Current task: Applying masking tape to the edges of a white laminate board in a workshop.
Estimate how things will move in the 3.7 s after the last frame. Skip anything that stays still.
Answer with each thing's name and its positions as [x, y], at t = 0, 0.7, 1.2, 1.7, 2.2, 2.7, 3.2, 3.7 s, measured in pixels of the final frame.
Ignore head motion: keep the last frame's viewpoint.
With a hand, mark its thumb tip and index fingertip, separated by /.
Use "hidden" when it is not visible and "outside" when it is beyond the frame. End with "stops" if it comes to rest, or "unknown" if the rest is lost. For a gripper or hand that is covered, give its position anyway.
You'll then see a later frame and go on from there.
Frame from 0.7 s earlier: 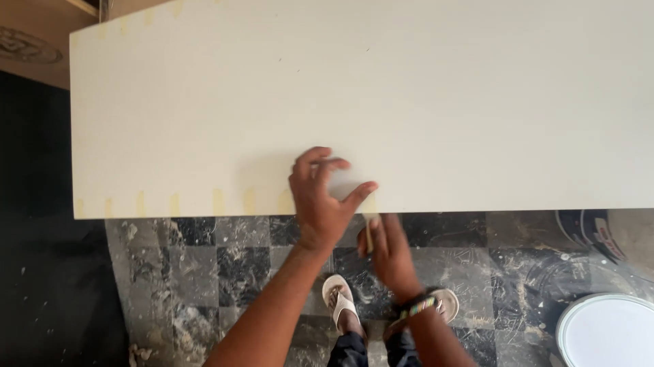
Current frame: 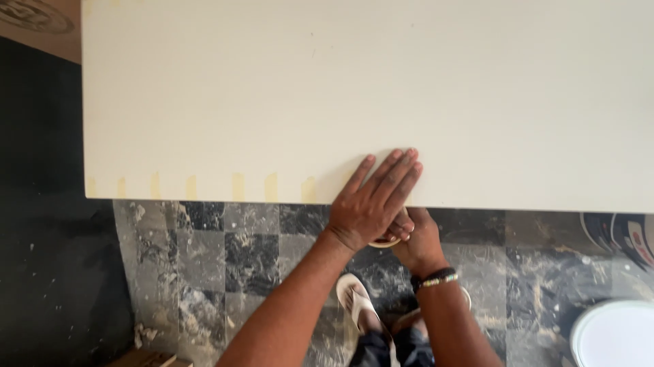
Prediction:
roll of masking tape: [387, 233] [440, 225] [447, 228] [434, 223] [423, 245] [479, 249] [483, 223] [467, 240]
left hand: [412, 203]/[417, 165] [449, 228]/[439, 199] [464, 167]/[452, 164] [450, 212]/[449, 162] [447, 204]/[450, 169] [492, 234]/[476, 229] [518, 196]/[497, 151] [504, 191]/[523, 150]
right hand: [408, 205]/[406, 222] [430, 235]/[446, 190] [452, 194]/[441, 207] [441, 205]/[427, 201] [448, 208]/[435, 216] [476, 259]/[480, 214] [497, 208]/[479, 206] [489, 198]/[488, 217]

